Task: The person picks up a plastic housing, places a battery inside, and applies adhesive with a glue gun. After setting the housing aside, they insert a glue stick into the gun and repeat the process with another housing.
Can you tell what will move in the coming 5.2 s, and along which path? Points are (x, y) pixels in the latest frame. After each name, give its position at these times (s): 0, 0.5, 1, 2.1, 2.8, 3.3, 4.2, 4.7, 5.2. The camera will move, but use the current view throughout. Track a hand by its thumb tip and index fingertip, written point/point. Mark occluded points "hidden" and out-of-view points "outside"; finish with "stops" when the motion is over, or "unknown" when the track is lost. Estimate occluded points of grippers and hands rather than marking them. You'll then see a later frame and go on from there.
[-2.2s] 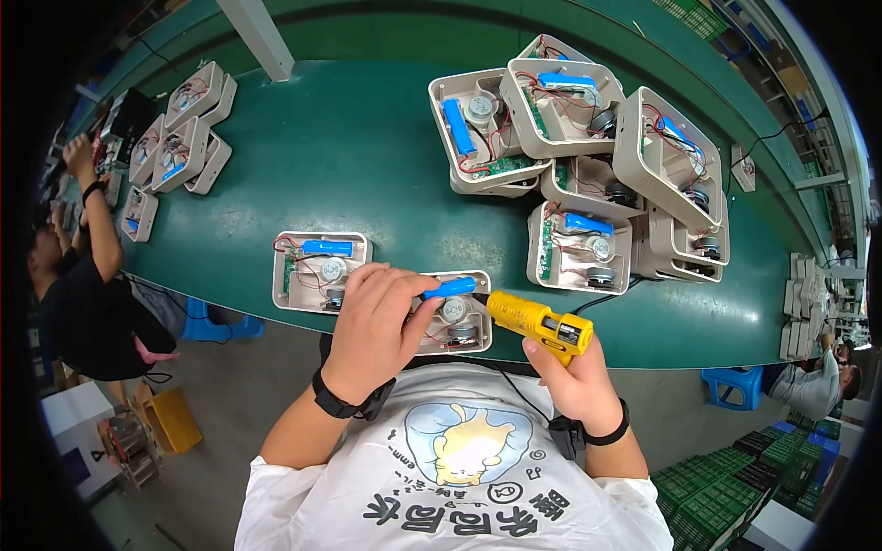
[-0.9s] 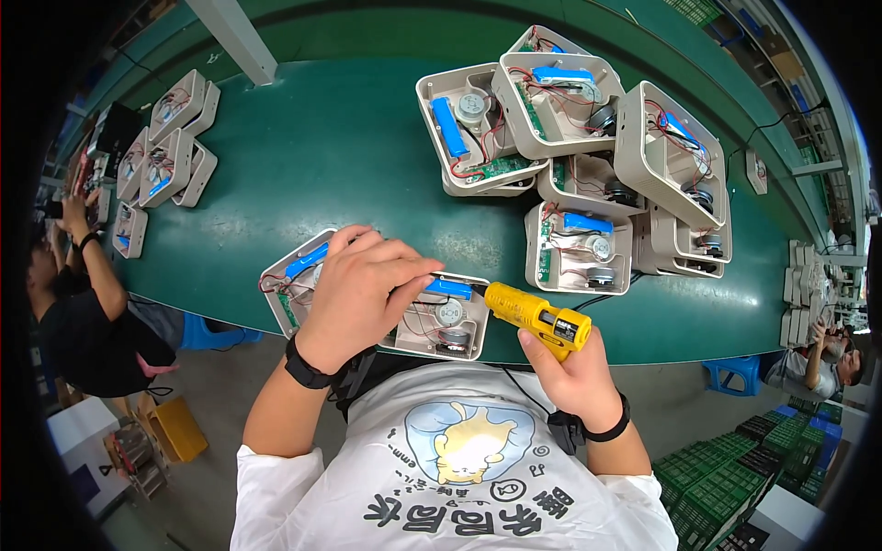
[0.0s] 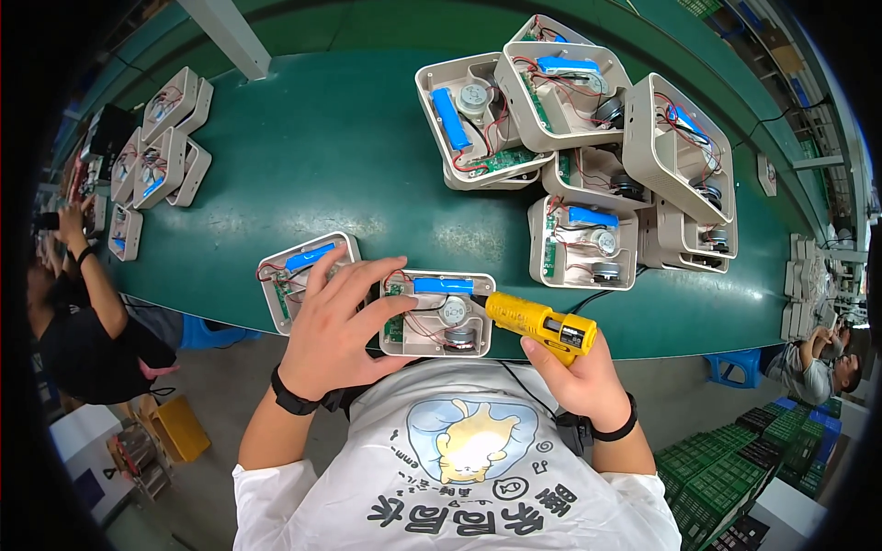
yellow glue gun: (540, 324) (509, 328) (514, 324) (581, 353) (574, 338) (597, 331) (551, 316) (465, 306) (467, 307)
beige plastic housing: (437, 314) (440, 319) (440, 325) (497, 265) (575, 65) stops
blue battery: (442, 285) (443, 291) (440, 295) (509, 210) (558, 36) stops
beige plastic housing: (309, 281) (309, 281) (309, 281) (309, 281) (309, 281) (330, 275) (414, 323) stops
blue battery: (310, 256) (310, 256) (310, 256) hidden hidden (323, 256) (419, 286) (364, 251) (382, 244)
left hand: (403, 355)/(407, 306) (413, 357)/(400, 321) (415, 361)/(396, 327) (432, 337)/(381, 224) (533, 134)/(487, 27) (334, 327)/(311, 253) (397, 306)/(392, 290) (366, 273)/(357, 263) (378, 270)/(365, 252)
right hand: (524, 347)/(521, 332) (498, 350)/(497, 340) (493, 350)/(490, 339) (565, 376)/(560, 363) (558, 359)/(555, 341) (578, 353)/(571, 323) (530, 343)/(522, 305) (463, 337)/(454, 317) (461, 339)/(454, 323)

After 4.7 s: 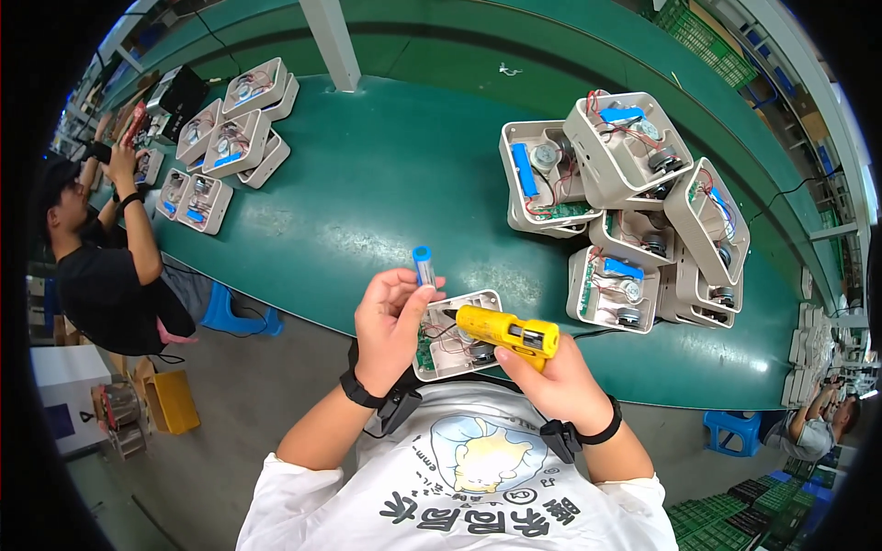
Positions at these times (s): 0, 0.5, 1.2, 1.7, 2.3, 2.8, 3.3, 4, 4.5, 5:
yellow glue gun: (507, 331) (507, 333) (549, 343) (547, 346) (544, 343) (561, 362) (598, 359) (539, 206) (546, 213) (531, 199)
blue battery: (425, 269) (442, 266) (465, 307) (466, 313) (467, 317) (467, 317) hidden hidden hidden hidden
left hand: (423, 288)/(416, 278) (434, 288)/(425, 270) (444, 316)/(446, 300) (449, 320)/(448, 303) (456, 326)/(449, 315) (444, 316)/(444, 303) (499, 373)/(517, 357) (585, 283)/(582, 267) (602, 306)/(601, 289) (591, 288)/(586, 273)
right hand: (502, 357)/(495, 340) (498, 359)/(493, 346) (534, 362)/(535, 352) (535, 366)/(532, 353) (529, 361)/(533, 350) (540, 383)/(545, 368) (581, 373)/(577, 350) (837, 220)/(831, 221) unknown

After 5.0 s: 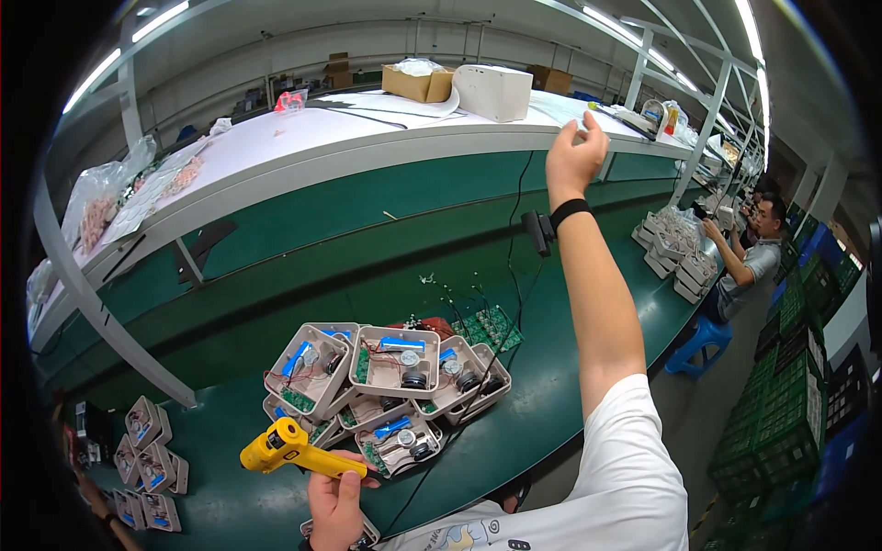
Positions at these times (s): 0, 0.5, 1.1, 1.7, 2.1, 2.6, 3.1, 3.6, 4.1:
yellow glue gun: (283, 448) (296, 465) (321, 494) (339, 469) (339, 475) (324, 481) (270, 477) (275, 485) (316, 496)
translucent glue stick: (583, 129) (486, 351) (419, 423) (393, 450) (425, 455) (421, 449) (387, 407) (395, 420) (458, 459)
left hand: (349, 468)/(353, 457) (364, 484)/(366, 470) (382, 516)/(384, 506) (382, 509)/(380, 501) (381, 513)/(378, 508) (371, 515)/(369, 507) (341, 506)/(341, 493) (346, 511)/(345, 495) (378, 527)/(380, 510)
right hand: (571, 122)/(585, 113) (465, 378)/(481, 382) (379, 489)/(353, 495) (382, 461)/(377, 453) (380, 475)/(364, 466) (394, 463)/(380, 458) outside outside (353, 522)/(341, 485)

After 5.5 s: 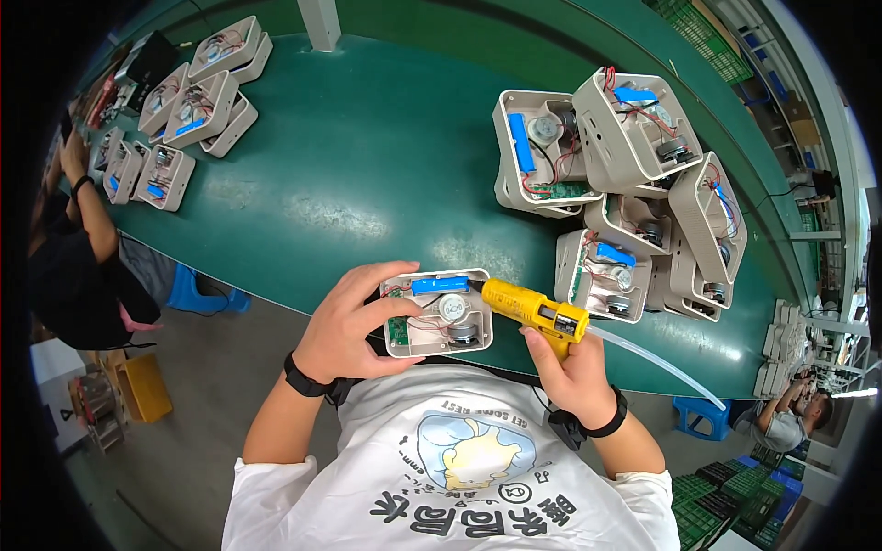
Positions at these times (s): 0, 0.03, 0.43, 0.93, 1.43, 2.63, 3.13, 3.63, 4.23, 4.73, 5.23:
yellow glue gun: (536, 313) (533, 312) (537, 317) (537, 322) (488, 319) (565, 339) (559, 334) (568, 329) (574, 329) (571, 337) (559, 342)
translucent glue stick: (659, 361) (659, 361) (665, 380) (660, 374) (633, 361) (630, 389) (626, 386) (634, 380) (635, 380) (634, 386) (649, 403)
beige plastic housing: (437, 313) (437, 313) (437, 315) (437, 313) (439, 313) (403, 156) (480, 47) (656, 60) stops
blue battery: (440, 285) (439, 286) (441, 288) (441, 285) (443, 285) (386, 135) (468, 31) outside stops
beige plastic housing: hidden hidden hidden hidden hidden (124, 175) (124, 175) (212, 171) (444, 297) (449, 295) (450, 309)
blue battery: hidden hidden hidden hidden hidden hidden (201, 172) (239, 142) (436, 258) (445, 265) (453, 279)
left hand: (414, 354)/(415, 311) (413, 354)/(413, 314) (413, 356)/(413, 319) (414, 354)/(411, 315) (414, 351)/(408, 317) (367, 209)/(340, 160) (400, 128)/(384, 78) (259, 190)/(221, 122) (442, 318)/(436, 246) (428, 270)/(423, 260) (425, 287)/(430, 274)
right hand: (526, 342)/(529, 325) (525, 342)/(528, 324) (529, 343)/(533, 327) (529, 349)/(532, 334) (487, 343)/(492, 336) (548, 354)/(550, 342) (540, 353)/(550, 328) (549, 344)/(557, 323) (555, 348)/(567, 318) (553, 352)/(562, 326) (539, 363)/(544, 345)

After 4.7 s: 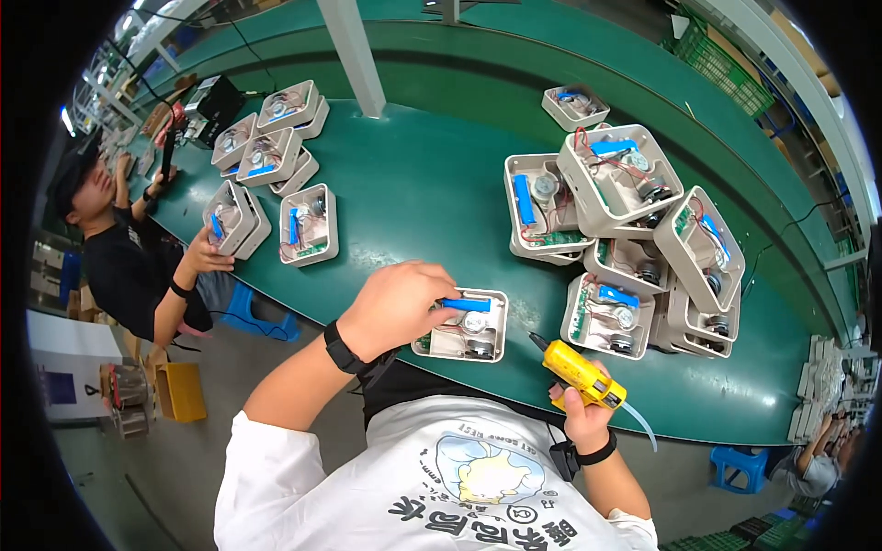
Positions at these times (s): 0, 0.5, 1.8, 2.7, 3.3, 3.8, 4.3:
yellow glue gun: (583, 376) (566, 377) (539, 358) (545, 358) (547, 362) (549, 364) (504, 348)
translucent glue stick: (644, 423) (651, 436) (649, 429) (648, 420) (652, 423) (659, 429) (629, 393)
left hand: (451, 309)/(449, 300) (449, 323)/(454, 312) (444, 316)/(453, 300) (457, 305)/(456, 291) (459, 313)/(465, 304) (451, 313)/(461, 302) (435, 321)/(464, 303)
right hand: (565, 389)/(575, 366) (547, 396)/(552, 379) (528, 380)/(534, 378) (532, 378)/(534, 374) (534, 381)/(538, 373) (535, 385)/(538, 366) (494, 369)/(496, 358)

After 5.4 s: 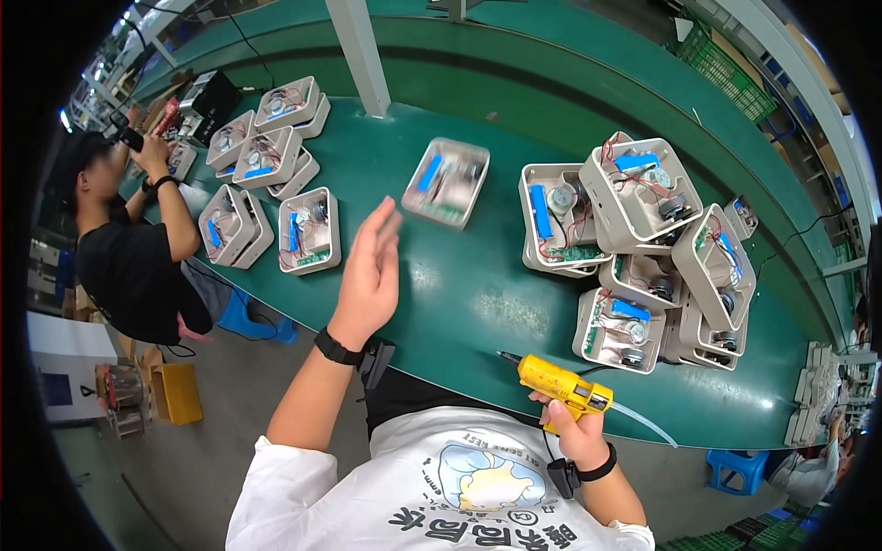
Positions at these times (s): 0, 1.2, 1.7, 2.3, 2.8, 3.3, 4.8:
yellow glue gun: (564, 387) (582, 374) (582, 374) (582, 376) (518, 367) (518, 366) (557, 368)
translucent glue stick: (645, 422) (649, 408) (651, 408) (649, 408) (643, 417) (647, 420) (663, 428)
beige plastic housing: (446, 182) (558, 109) (558, 109) (558, 109) (558, 109) (558, 109) hidden
blue battery: (430, 172) (549, 109) (549, 109) (549, 109) (549, 109) hidden hidden
beige plastic housing: (309, 231) (345, 234) (405, 279) (466, 354) (480, 360) stops
blue battery: (292, 231) (330, 243) (396, 259) (474, 332) (438, 294) (440, 297) (489, 337)
left hand: (405, 250)/(392, 210) (355, 282)/(341, 261) (398, 318)/(383, 263) (451, 336)/(454, 327) (442, 310)/(443, 299) (438, 316)/(439, 302) (470, 330)/(473, 320)
right hand: (547, 403)/(552, 372) (571, 393)/(559, 382) (572, 391)/(559, 381) (571, 393)/(558, 384) (510, 391)/(509, 373) (509, 391)/(509, 378) (541, 389)/(541, 375)

